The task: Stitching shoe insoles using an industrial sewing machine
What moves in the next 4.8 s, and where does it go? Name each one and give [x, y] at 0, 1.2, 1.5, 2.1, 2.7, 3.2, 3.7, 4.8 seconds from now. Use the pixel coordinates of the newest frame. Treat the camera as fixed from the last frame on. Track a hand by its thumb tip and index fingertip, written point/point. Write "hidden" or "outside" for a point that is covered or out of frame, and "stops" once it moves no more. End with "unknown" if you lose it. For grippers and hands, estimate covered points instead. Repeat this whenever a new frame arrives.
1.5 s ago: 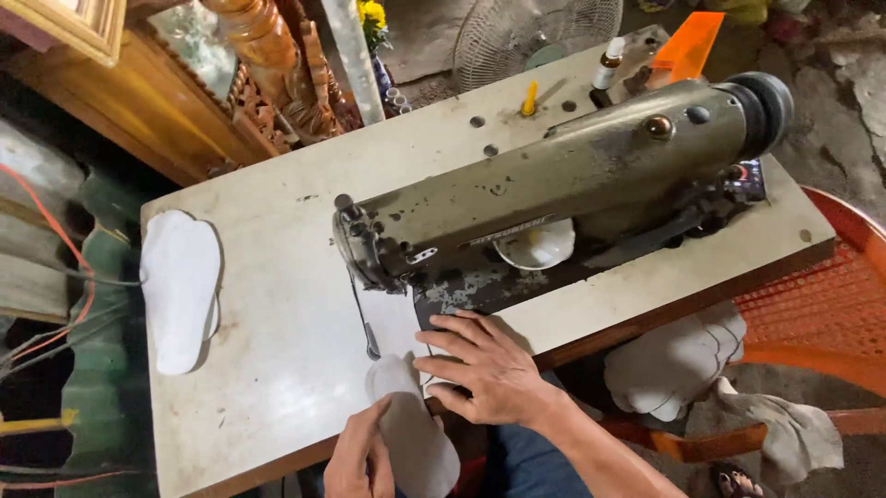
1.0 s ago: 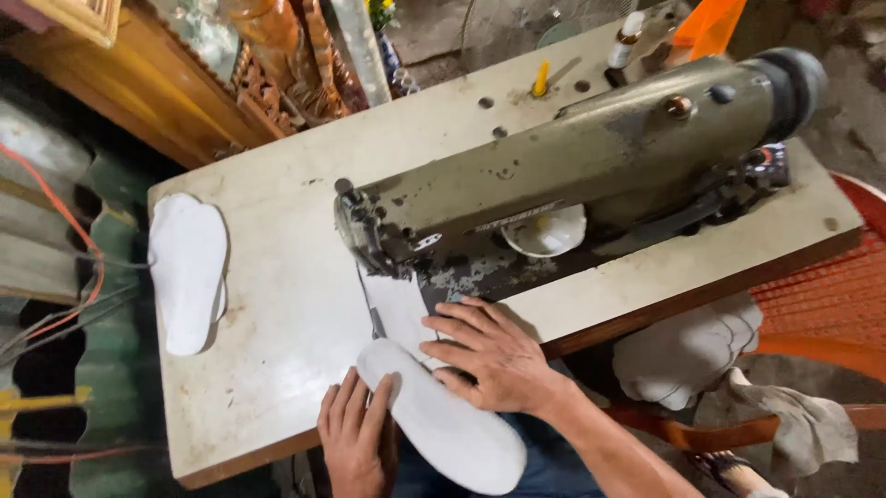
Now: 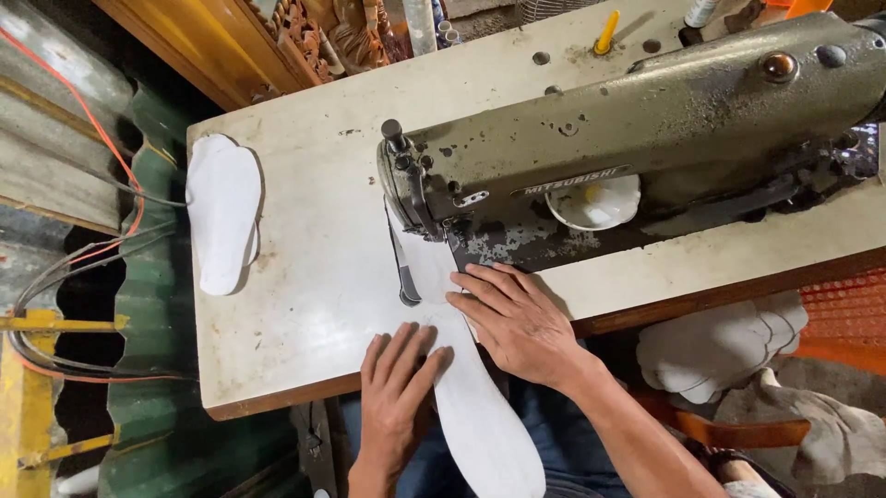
white fabric insole: [426, 257] [429, 252] [428, 249] [423, 243] [410, 169] [395, 146] [390, 139] [377, 145]
white fabric insole: [475, 407] [457, 378] [454, 370] [456, 357] [465, 350] [462, 343] [457, 332] [444, 312]
left hand: [433, 373]/[444, 350] [413, 336]/[429, 308] [406, 330]/[426, 301] [405, 330]/[435, 291] [417, 324]/[443, 292] [411, 319]/[440, 284] [406, 314]/[432, 275] [390, 245]/[406, 220]
right hand: [469, 318]/[448, 293] [472, 296]/[450, 277] [471, 297]/[448, 274] [470, 298]/[446, 271] [472, 296]/[444, 264] [471, 297]/[445, 265] [469, 298]/[448, 266] [466, 295]/[450, 275]

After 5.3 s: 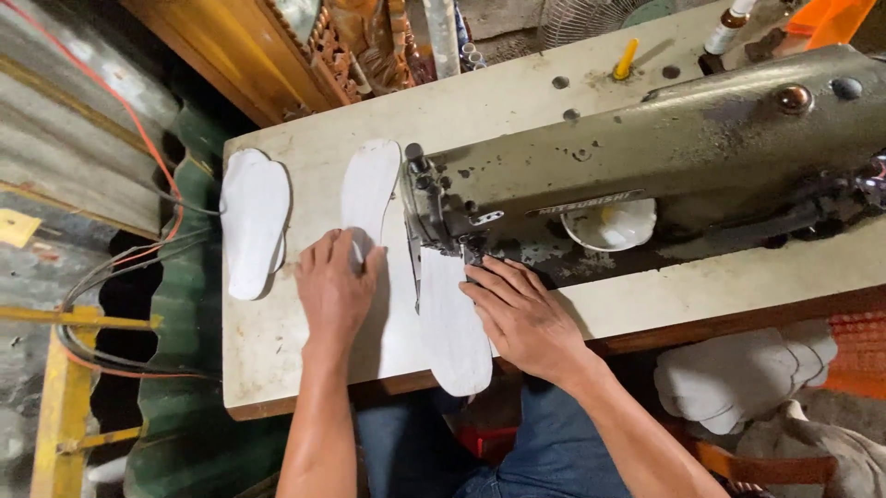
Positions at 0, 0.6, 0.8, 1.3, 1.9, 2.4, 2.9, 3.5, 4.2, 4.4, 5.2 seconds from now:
white fabric insole: [367, 201] [252, 194] [256, 211] stops
white fabric insole: [451, 313] [449, 299] [449, 296] [446, 287] [441, 285] [441, 279] [439, 269] [437, 262] [435, 251] [431, 248] [405, 219]
left hand: [379, 250]/[355, 237] [241, 254]/[239, 249] [280, 268]/[241, 249] [377, 283]/[373, 262] [448, 326]/[434, 289] [463, 344]/[440, 288] [456, 330]/[437, 283] [446, 316]/[432, 279] [426, 287]/[424, 260] [419, 260]/[424, 227] [427, 258]/[414, 234]

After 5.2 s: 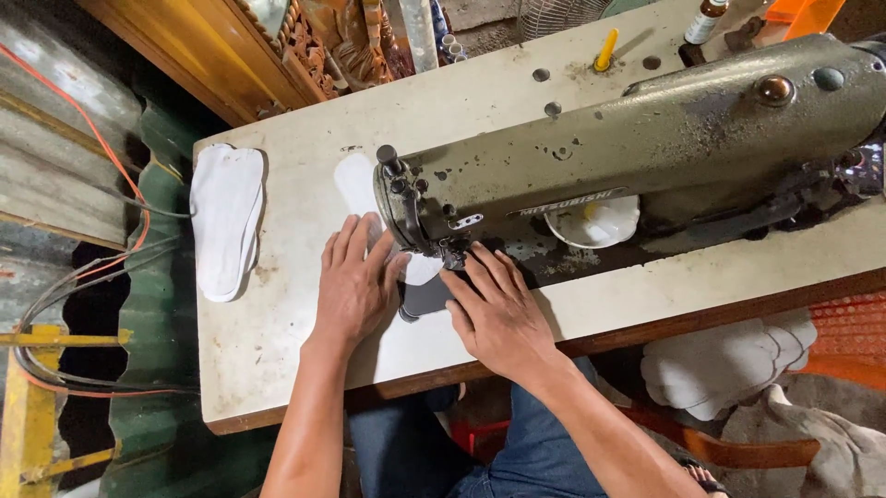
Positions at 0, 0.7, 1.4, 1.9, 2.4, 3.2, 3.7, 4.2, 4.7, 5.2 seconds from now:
white fabric insole: [383, 221] [363, 259] [390, 291] [412, 298] [412, 306] [416, 301] [419, 287] [417, 276] [416, 266] [412, 257]
left hand: [408, 260]/[394, 236] [395, 299]/[388, 269] [412, 339]/[394, 302] [438, 361]/[421, 325] [433, 390]/[420, 356] [432, 391]/[423, 365] [429, 375]/[424, 353] [431, 353]/[422, 329] [438, 340]/[426, 309] [435, 326]/[422, 297]

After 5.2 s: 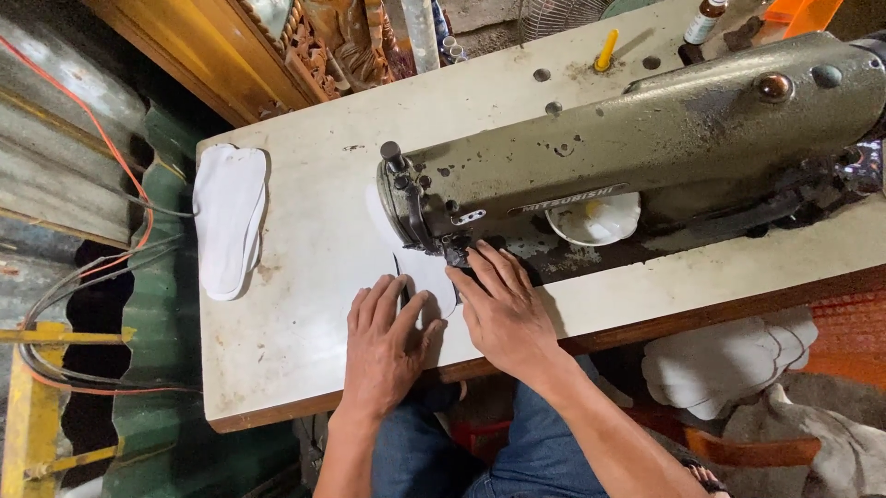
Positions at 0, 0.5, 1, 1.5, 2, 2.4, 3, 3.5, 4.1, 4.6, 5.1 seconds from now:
white fabric insole: [414, 255] [410, 246] [403, 237] [390, 217] [374, 219] [362, 248] [386, 288] [424, 322] [438, 316] [432, 305] [424, 292]
left hand: [437, 323]/[424, 294] [436, 307]/[423, 283] [413, 281]/[413, 261] [404, 246]/[396, 238] [404, 252]/[389, 229] [392, 274]/[378, 249] [397, 331]/[385, 300] [446, 398]/[429, 361] [464, 396]/[444, 361] [466, 387]/[439, 349] [454, 371]/[429, 338]
right hand: [469, 296]/[450, 269] [469, 295]/[451, 274] [467, 293]/[452, 273] [464, 291]/[449, 271] [463, 294]/[449, 270] [464, 295]/[447, 273] [465, 297]/[448, 267] [466, 298]/[448, 274] [476, 313]/[462, 287] [542, 381]/[544, 354] [680, 364]/[691, 339]

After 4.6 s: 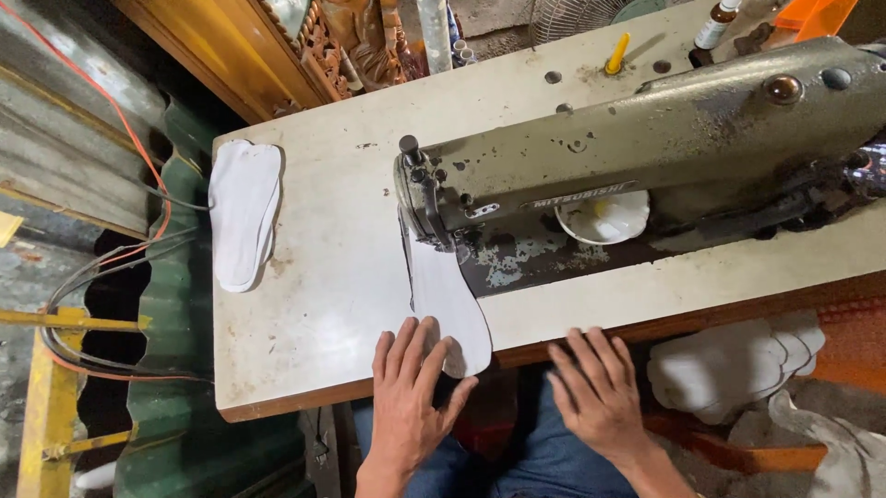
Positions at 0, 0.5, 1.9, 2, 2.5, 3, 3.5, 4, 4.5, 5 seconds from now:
white fabric insole: [443, 297] [435, 284] [432, 268] [431, 267] [425, 262] [424, 256] [425, 253] [426, 248] stops
white fabric insole: hidden [719, 340] [723, 357] [724, 361] [625, 389] [533, 314] [539, 311] [534, 314] [528, 319] [530, 320]
left hand: [475, 379]/[449, 341] [463, 363]/[439, 329] [447, 337]/[432, 306] [444, 335]/[432, 307] [436, 329]/[422, 291] [439, 324]/[432, 288] [437, 317]/[429, 280] [436, 316]/[434, 284] [434, 311]/[422, 267] [430, 305]/[418, 263]
right hand: [549, 375]/[552, 348] [686, 366]/[698, 341] [713, 395]/[705, 383] [708, 401]/[700, 382] [602, 386]/[618, 386] [517, 304]/[517, 277] [502, 294]/[495, 275] [489, 298]/[485, 270] [480, 305]/[468, 275] [482, 303]/[465, 270]

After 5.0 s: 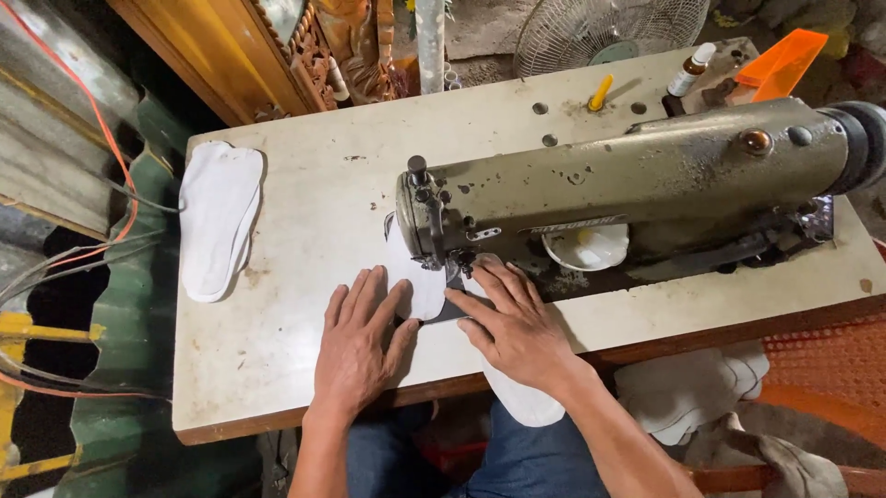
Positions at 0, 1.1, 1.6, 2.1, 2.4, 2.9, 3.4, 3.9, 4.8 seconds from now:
white fabric insole: [413, 260] [403, 238] [395, 228] [395, 223] [395, 220] [392, 214] [389, 215] [383, 211] [397, 189]
white fabric insole: [512, 343] [509, 345] [502, 356] [466, 377] [459, 375] [454, 366] [446, 363] [439, 359] [437, 350]
left hand: [412, 325]/[402, 281] [416, 323]/[410, 289] [414, 321]/[410, 286] [409, 311]/[411, 277] [417, 312]/[409, 275] [415, 307]/[411, 273] [415, 305]/[409, 270] [414, 305]/[411, 271] [409, 270]/[405, 246]
right hand: [465, 325]/[449, 290] [466, 323]/[452, 297] [461, 329]/[457, 297] [443, 348]/[426, 327] [434, 345]/[424, 325] [425, 343]/[427, 321] [430, 335]/[425, 317] [445, 333]/[428, 315] [459, 320]/[444, 313]

